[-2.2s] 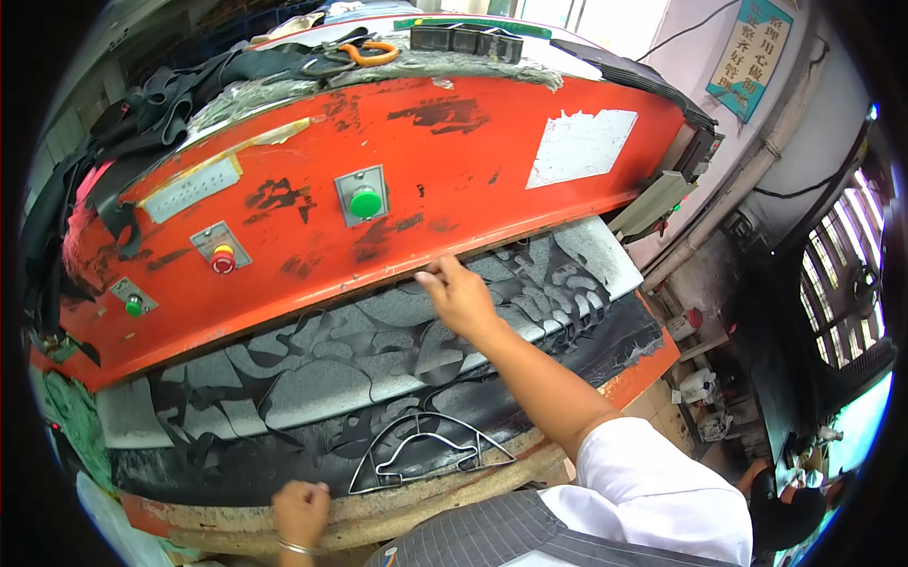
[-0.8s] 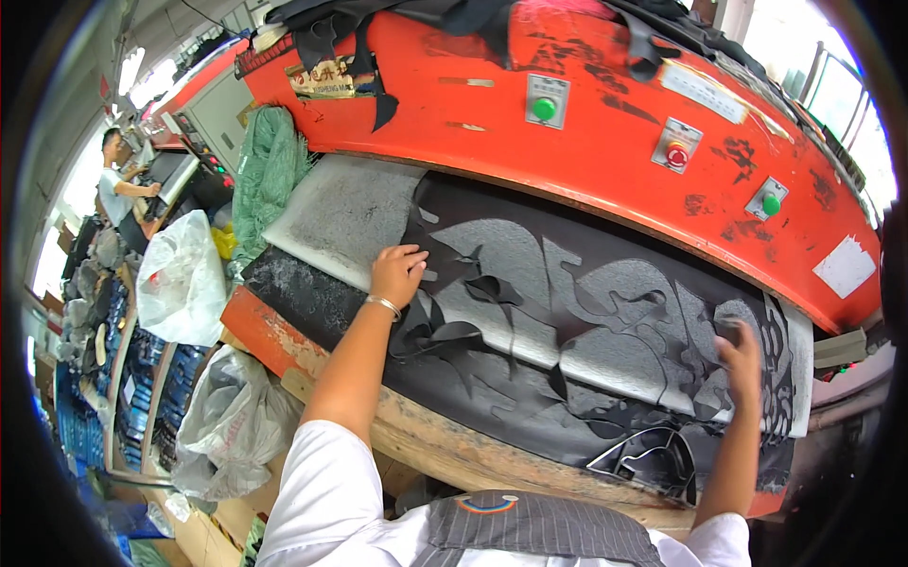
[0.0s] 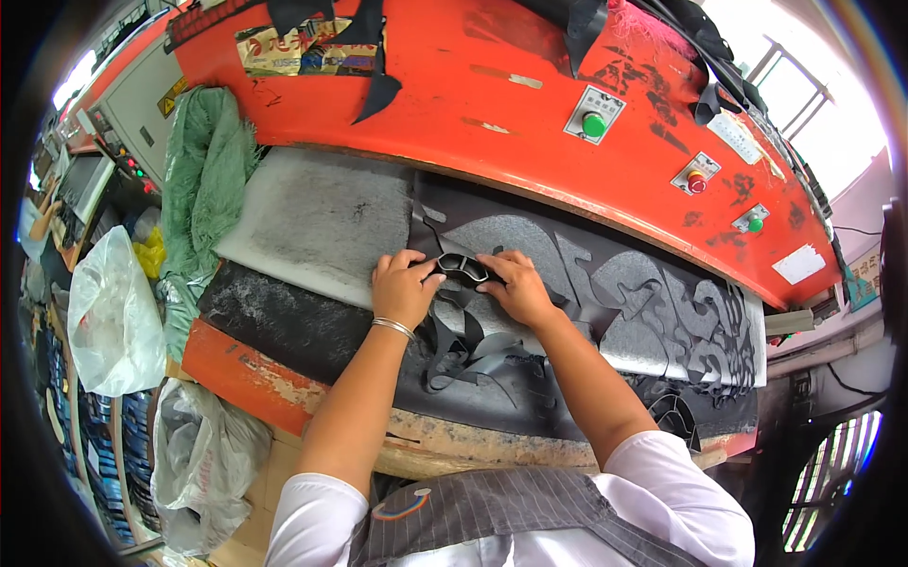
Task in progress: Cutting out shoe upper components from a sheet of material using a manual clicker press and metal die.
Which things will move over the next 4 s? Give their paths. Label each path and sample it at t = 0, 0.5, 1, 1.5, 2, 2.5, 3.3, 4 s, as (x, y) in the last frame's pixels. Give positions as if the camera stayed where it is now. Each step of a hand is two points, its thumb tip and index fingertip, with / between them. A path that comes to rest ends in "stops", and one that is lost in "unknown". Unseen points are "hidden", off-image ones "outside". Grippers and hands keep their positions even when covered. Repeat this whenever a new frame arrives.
small metal cutting die: (461, 268) (477, 261) (465, 273) (454, 283) (444, 293) (408, 294) (401, 269) hidden
sliding press table with grey cutting board: (490, 326) (490, 326) (490, 326) (483, 306) (427, 352) stops
left hand: (440, 279)/(432, 263) (467, 241)/(459, 226) (581, 274)/(549, 284) (464, 426)/(449, 423) (412, 330)/(411, 323) (382, 309)/(382, 294) (369, 276)/(373, 259) (525, 306)/(507, 314)
right hand: (483, 290)/(481, 258) (653, 253)/(684, 231) (783, 275)/(786, 283) (547, 251)/(560, 215) (461, 309)/(461, 279) (429, 299)/(404, 295) (441, 311)/(471, 248) (759, 266)/(757, 268)

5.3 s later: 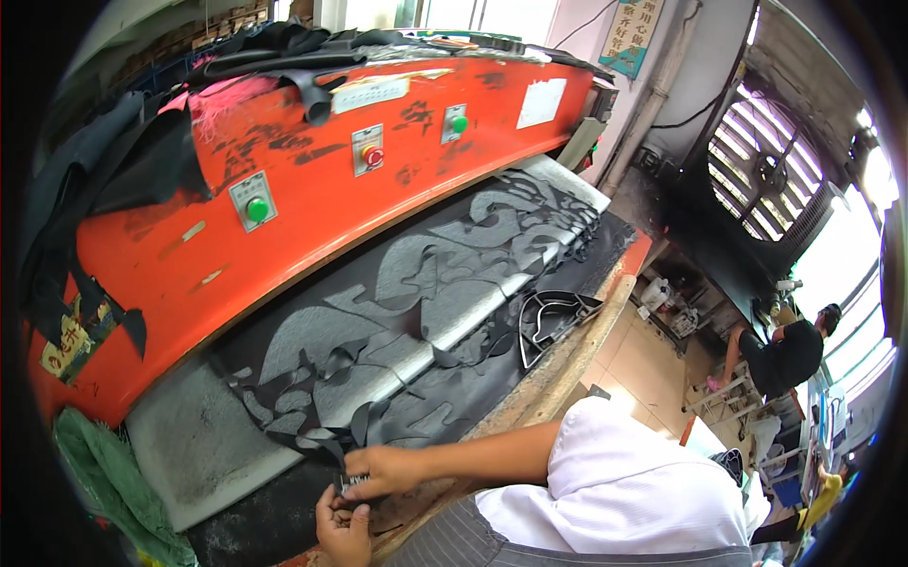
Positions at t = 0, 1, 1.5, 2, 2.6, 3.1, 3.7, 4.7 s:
small metal cutting die: (352, 482) hidden hidden hidden hidden (341, 40) hidden hidden
black sheet of shoe material: (404, 312) (404, 312) (404, 312) (404, 312) (429, 319) (429, 311) (421, 322) (439, 284)
small black cut pieces: hidden (554, 555) (708, 557) hidden hidden hidden hidden hidden
left hand: (364, 506)/(338, 488) (561, 558)/(571, 547) (723, 551)/(708, 554) outside (261, 432)/(260, 435) (240, 376)/(229, 389) (244, 395)/(238, 407) (300, 465)/(283, 470)

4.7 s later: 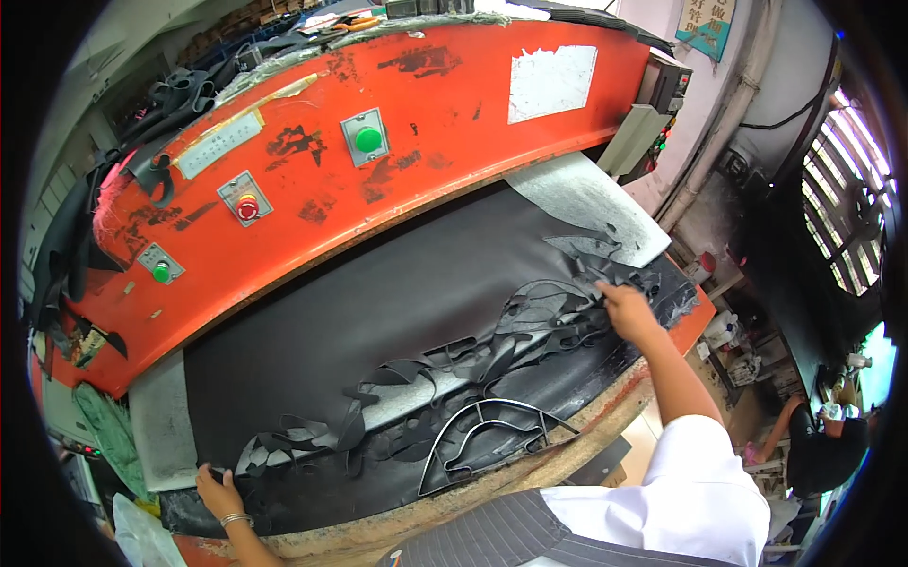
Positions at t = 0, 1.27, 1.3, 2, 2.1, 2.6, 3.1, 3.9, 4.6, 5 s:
large curved metal cutting die: (490, 439) (492, 456) (492, 452) (530, 437) (536, 432) (508, 472) (334, 383) (244, 399) (250, 406) (250, 403)
black sheet of shoe material: (404, 326) (381, 352) stops
left hand: (221, 475)/(209, 474) (331, 508)/(302, 485) (331, 512)/(301, 489) (231, 479)/(226, 462) (221, 438)/(211, 420) (202, 401)/(193, 382) (206, 407)/(197, 387) (216, 430)/(206, 418) (202, 416)/(185, 390) (203, 416)/(182, 386)
right hand: (604, 302)/(594, 282) (531, 496)/(511, 465) (520, 496)/(505, 461) (463, 456)/(498, 403) (461, 457)/(505, 402) (523, 463)/(517, 452) (326, 489)/(337, 427) (261, 438)/(230, 412) (266, 438)/(265, 417) (264, 433)/(263, 413)

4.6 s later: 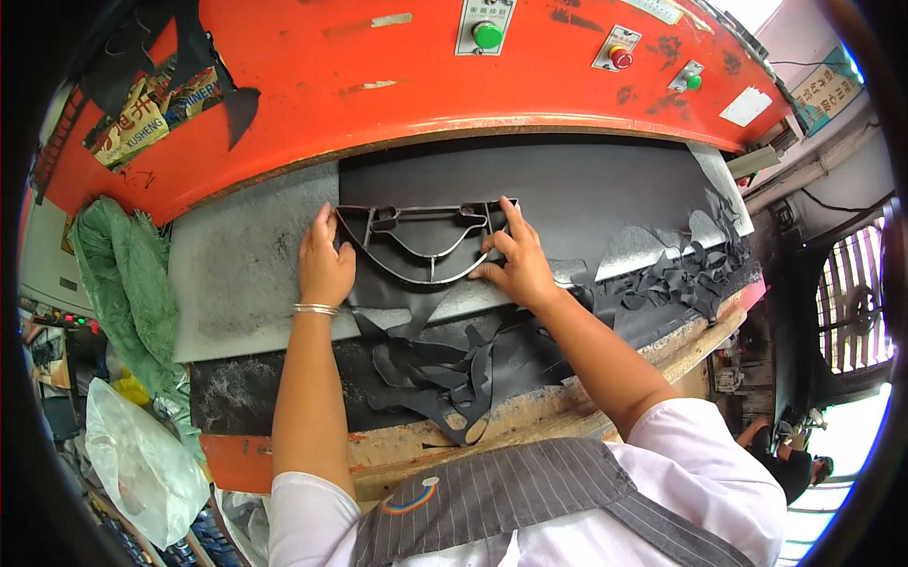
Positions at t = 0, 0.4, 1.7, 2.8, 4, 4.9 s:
large curved metal cutting die: (423, 238) (428, 233) hidden (469, 305) (516, 236) (629, 279)
sliding press table with grey cutting board: (468, 312) (468, 312) (488, 269) (494, 324) stops
left hand: (346, 244)/(329, 203) (346, 243)/(325, 197) (486, 391)/(474, 395) (449, 380)/(429, 341) (404, 285)/(396, 278) (595, 230)/(582, 231)
right hand: (475, 276)/(488, 249) (472, 270)/(486, 244) (554, 405)/(535, 373) (418, 255)/(410, 244) (559, 273)/(566, 221) (772, 166)/(777, 165)

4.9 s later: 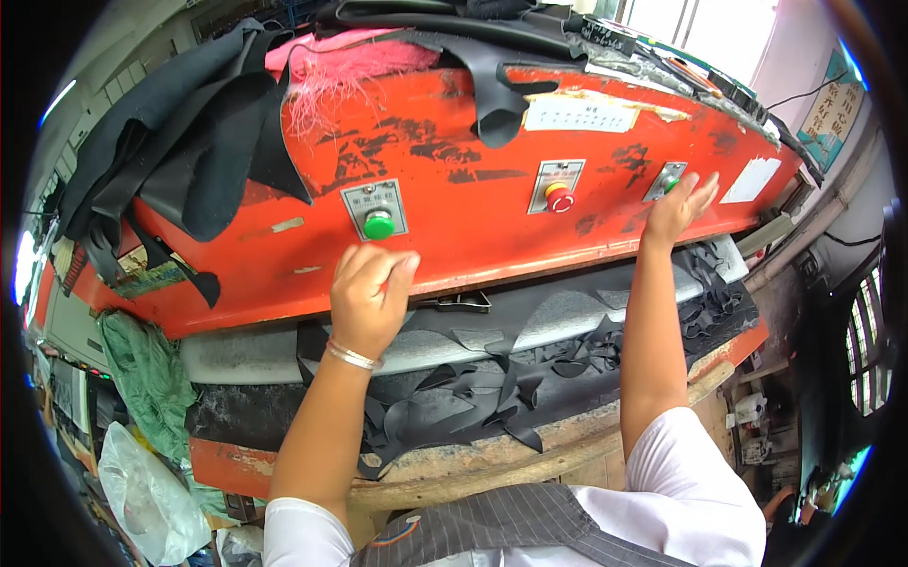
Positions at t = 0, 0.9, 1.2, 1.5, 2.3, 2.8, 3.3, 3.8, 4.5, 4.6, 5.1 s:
large curved metal cutting die: (457, 302) (457, 302) (457, 302) (407, 263) (450, 264) (512, 255) (511, 254) (510, 256) hidden hidden hidden
sliding press table with grey cutting board: (475, 369) (468, 341) (480, 353) (480, 353) (480, 353) (480, 353) (480, 353) (480, 353) (480, 353) (480, 353) (495, 336)
left hand: (407, 261)/(404, 263) (415, 460)/(403, 447) (379, 409)/(378, 402) (384, 260)/(379, 246) (415, 373)/(396, 337) (484, 300)/(464, 278) (484, 297)/(467, 279) (488, 300)/(472, 282) (401, 231)/(396, 252) (455, 307)/(446, 324) (546, 445)/(538, 423)
right hand: (685, 174)/(706, 173) (365, 493)/(339, 456) (419, 429)/(407, 393) (373, 426)/(360, 395) (412, 364)/(434, 287) (537, 292)/(520, 266) (540, 290)/(537, 250) (543, 297)/(540, 256) (674, 161)/(701, 146) (642, 231)/(659, 205) (576, 433)/(564, 409)

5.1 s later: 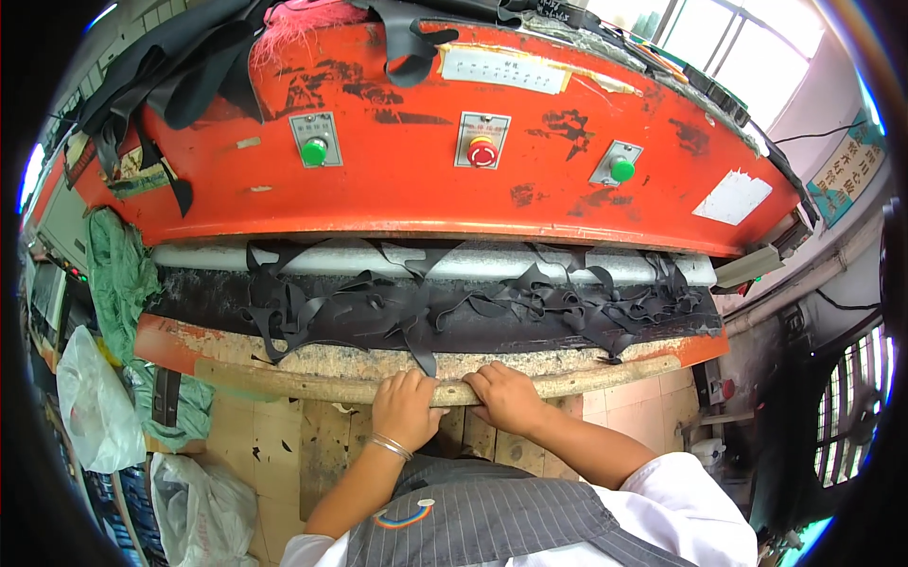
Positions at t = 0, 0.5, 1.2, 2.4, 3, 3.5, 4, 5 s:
large curved metal cutting die: hidden (457, 215) (506, 215) (496, 209) (543, 220) hidden hidden (566, 184)
sliding press table with grey cutting board: (433, 301) (449, 318) (449, 318) (449, 318) (449, 318) (449, 318) (475, 301) (643, 258)
left hand: (443, 412)/(438, 384) (455, 319)/(445, 307) (438, 265)/(422, 241) (423, 227)/(420, 223) (359, 179)/(358, 183) (423, 327)/(411, 333) (462, 384)/(456, 381) (508, 259)/(493, 248)
right hand: (479, 410)/(470, 379) (443, 253)/(427, 248) (539, 192)/(541, 190) (542, 242)/(550, 214) (576, 215)/(599, 197) (504, 344)/(517, 319) (487, 400)/(488, 387) (574, 223)/(574, 207)

